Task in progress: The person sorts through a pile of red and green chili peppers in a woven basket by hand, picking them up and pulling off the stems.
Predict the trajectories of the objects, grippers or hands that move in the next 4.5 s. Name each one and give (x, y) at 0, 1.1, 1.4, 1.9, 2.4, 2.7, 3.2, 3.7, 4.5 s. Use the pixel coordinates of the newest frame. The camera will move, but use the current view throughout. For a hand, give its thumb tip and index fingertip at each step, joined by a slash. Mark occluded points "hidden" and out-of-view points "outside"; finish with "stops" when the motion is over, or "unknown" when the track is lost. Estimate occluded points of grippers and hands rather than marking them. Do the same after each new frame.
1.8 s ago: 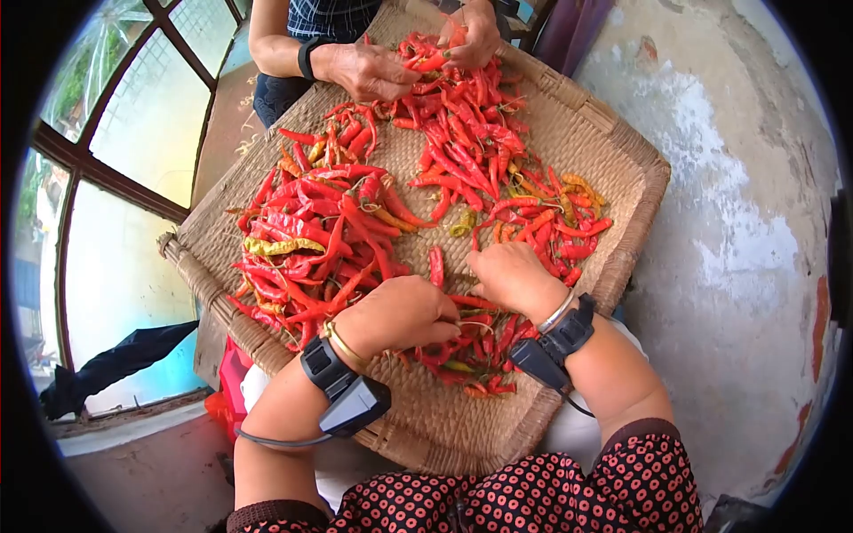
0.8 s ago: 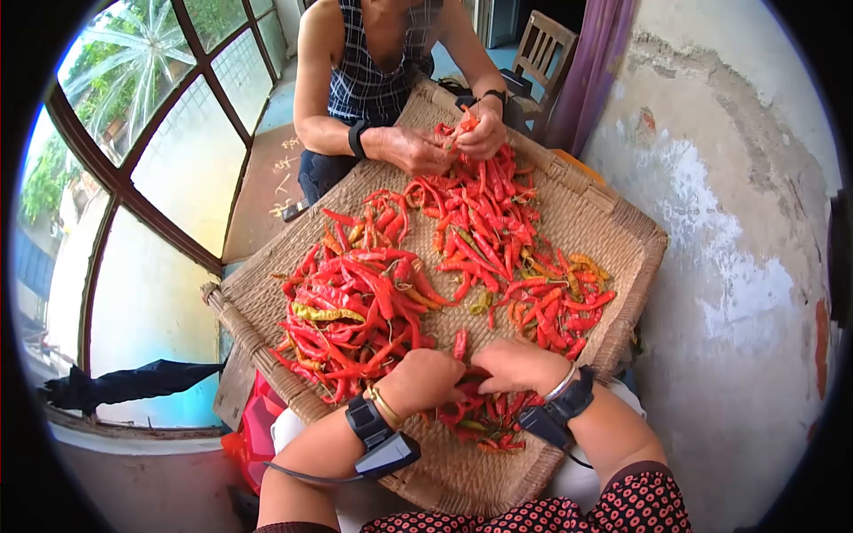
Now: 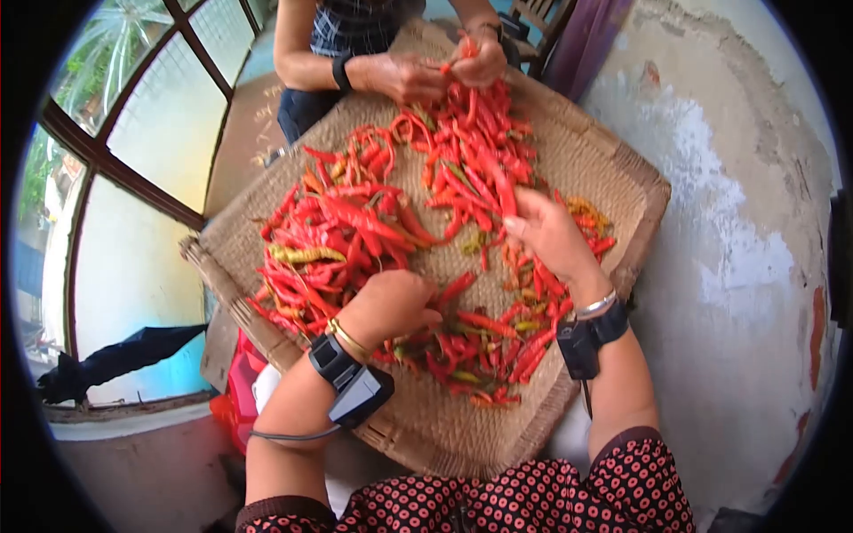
slender red chili: (456, 286) (438, 257) (439, 205) (428, 192) (428, 192) (428, 192) (428, 192) hidden hidden
left hand: (436, 320)/(424, 303) (419, 209)/(429, 222) (395, 184)/(398, 166) (453, 291)/(444, 284) (445, 354)/(441, 331) (441, 350)/(435, 332) (449, 298)/(457, 290) (460, 310)/(462, 285) (452, 339)/(441, 326)
right hand: (504, 220)/(501, 212) (482, 252)/(483, 229) (467, 318)/(456, 295) (482, 301)/(486, 295) (484, 275)/(480, 249) (476, 340)/(473, 323) (495, 327)/(495, 319) (502, 273)/(502, 274) (504, 349)/(512, 329)

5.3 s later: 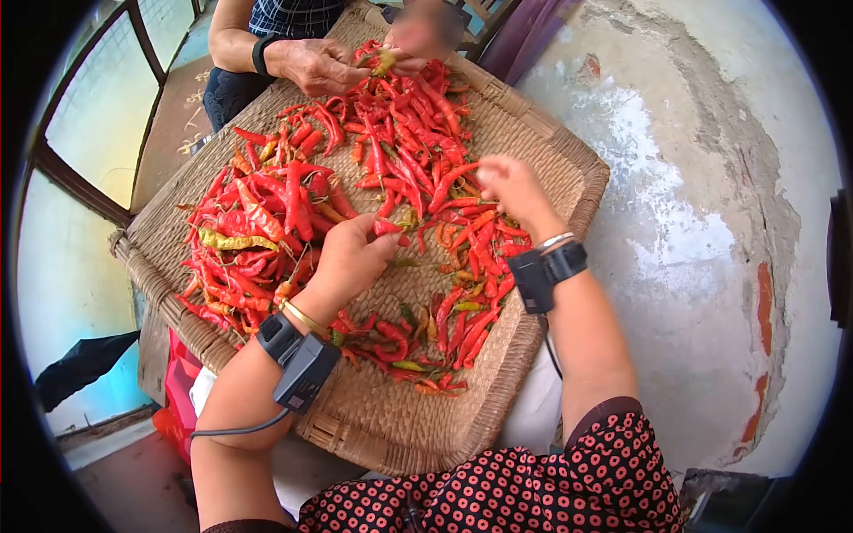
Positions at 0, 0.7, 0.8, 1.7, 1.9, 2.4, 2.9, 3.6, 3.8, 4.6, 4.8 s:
short yellow-green chili: hidden (466, 200) (466, 201) (431, 175) (425, 193) stops
orange-red chili: hidden hidden hidden (471, 254) (471, 254) (471, 254) (457, 252) (466, 129) (433, 114) stops
left hand: (392, 236)/(394, 236) (398, 273)/(397, 248) (397, 281)/(393, 258) (395, 296)/(385, 277) (393, 299)/(381, 284) (394, 300)/(383, 280) (394, 322)/(385, 306) (378, 329)/(372, 311) (373, 338)/(369, 321) (384, 286)/(378, 277) (391, 286)/(387, 278)
right hand: (479, 174)/(479, 168) (494, 173)/(498, 160) (480, 209)/(480, 194) (463, 191)/(471, 183) (453, 226)/(460, 217) (452, 159)/(457, 161) (468, 262)/(473, 250) (478, 161)/(475, 165) (460, 264)/(464, 250) (451, 295)/(444, 269) (438, 275)/(429, 250)

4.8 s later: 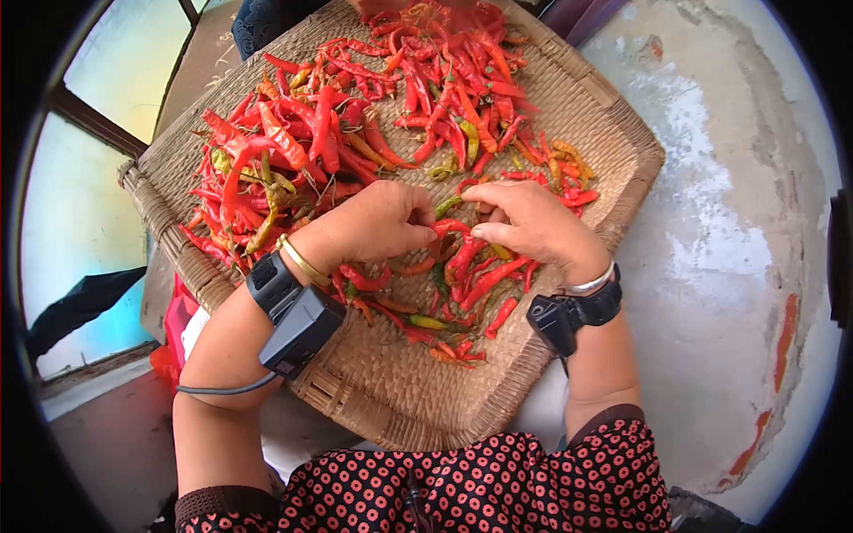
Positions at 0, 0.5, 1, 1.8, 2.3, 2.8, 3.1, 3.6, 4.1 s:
left hand: (421, 237)/(418, 228) (420, 137)/(420, 138) (435, 263)/(452, 244) (496, 304)/(510, 282) (475, 231)/(481, 225) (485, 215)/(488, 201) (494, 240)/(506, 218) (522, 88)/(508, 69) (339, 140)/(329, 88)
right hand: (476, 231)/(469, 202) (495, 182)/(496, 166) (483, 189)/(487, 173) (518, 148)/(524, 142) (521, 155)/(528, 149) (528, 151)/(536, 144) (527, 154)/(537, 148) (571, 126)/(571, 127) (534, 137)/(538, 138)

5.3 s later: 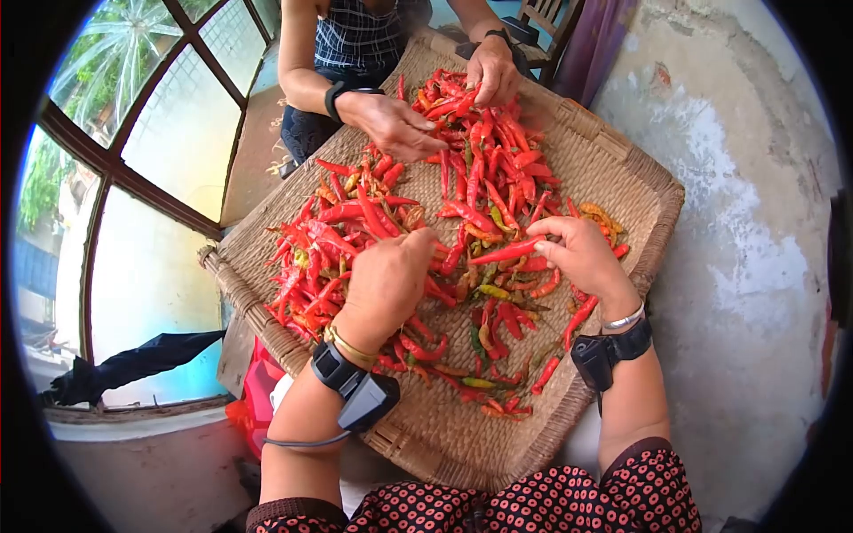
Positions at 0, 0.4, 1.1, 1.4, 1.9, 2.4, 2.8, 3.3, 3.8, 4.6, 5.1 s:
plump red chili: (507, 251) (422, 247) hidden hidden hidden hidden hidden hidden hidden hidden hidden
long orange-red chili: hidden hidden hidden hidden (489, 273) (488, 182) (473, 195) stops
yellow-orange chili: hidden hidden hidden hidden hidden hidden hidden hidden hidden (460, 271) (453, 212)
left hand: (428, 250)/(427, 238) (390, 216)/(412, 210) (421, 280)/(406, 267) (420, 293)/(416, 250) (478, 304)/(476, 245) (417, 243)/(414, 204) (417, 245)/(420, 233) (418, 204)/(410, 175) (424, 256)/(431, 244) (446, 259)/(455, 258) (438, 217)/(453, 201)
right hand: (535, 248)/(526, 237) (505, 265)/(500, 227) (504, 275)/(503, 278) (525, 226)/(522, 204) (480, 294)/(484, 290) (541, 212)/(538, 193) (508, 241)/(500, 230) (503, 247)/(498, 239) (495, 261)/(491, 248) (479, 308)/(470, 278) (489, 317)/(498, 309)

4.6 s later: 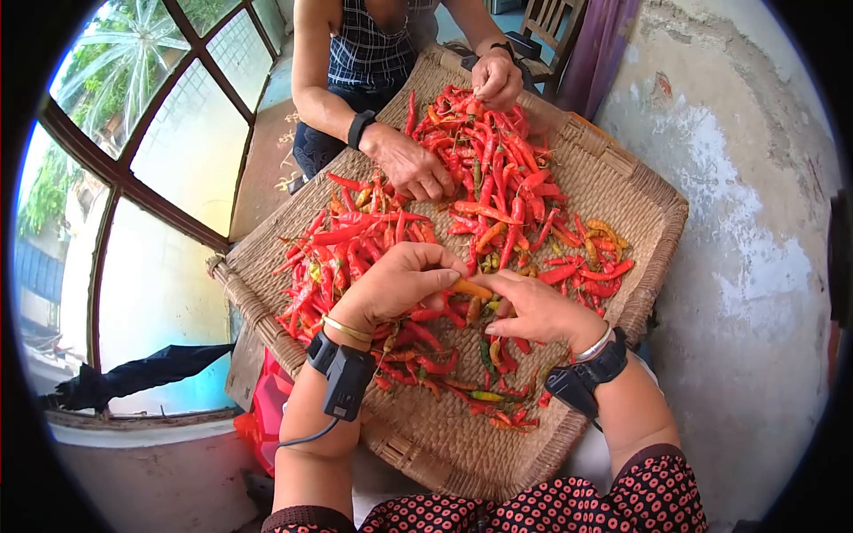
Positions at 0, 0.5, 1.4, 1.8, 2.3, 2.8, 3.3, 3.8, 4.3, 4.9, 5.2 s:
yellow-orange chili: (469, 288) (461, 230) (453, 200) (453, 200) hidden hidden hidden hidden hidden hidden hidden
light green chili: (503, 307) (503, 307) (503, 307) (503, 307) (503, 307) (500, 307) (510, 279) (500, 234) (490, 191) (461, 201) (461, 201)
left hand: (456, 276)/(465, 275) (448, 235)/(462, 220) (452, 299)/(448, 289) (485, 313)/(483, 302) (453, 255)/(450, 259) (446, 232)/(446, 224) (477, 300)/(481, 276) (476, 270)/(475, 247) (476, 328)/(468, 315) (480, 328)/(479, 317) (477, 327)/(483, 319)
right hand: (488, 323)/(479, 294) (497, 332)/(507, 324) (494, 287)/(489, 272) (496, 309)/(490, 298) (533, 235)/(533, 209) (514, 312)/(515, 300) (509, 307)/(510, 295) (508, 284)/(509, 280) (532, 233)/(534, 206) (512, 307)/(509, 299) (535, 240)/(534, 218)

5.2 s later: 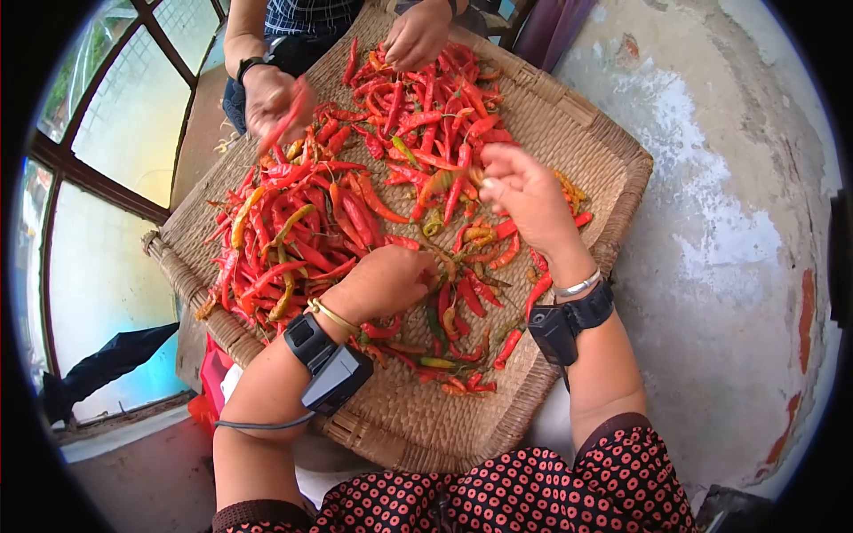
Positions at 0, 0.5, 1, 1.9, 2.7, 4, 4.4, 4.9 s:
long red chili: (456, 181) (456, 181) (468, 196) hidden hidden hidden hidden hidden
long red chili: hidden hidden hidden hidden hidden (482, 214) (451, 130) hidden
red chili with stem: hidden hidden hidden hidden hidden hidden (444, 272) (421, 227)
left hand: (420, 284)/(427, 276) (426, 298)/(427, 293) (418, 300)/(413, 279) (411, 299)/(412, 275) (399, 291)/(403, 262) (381, 282)/(384, 276) (432, 268)/(439, 255) (396, 205)/(405, 199)
right hand: (484, 184)/(482, 161) (487, 201)/(478, 182) (496, 178)/(485, 165) (488, 173)/(490, 165) (481, 213)/(480, 201) (504, 218)/(506, 215) (492, 145)/(496, 123) (441, 228)/(420, 213)

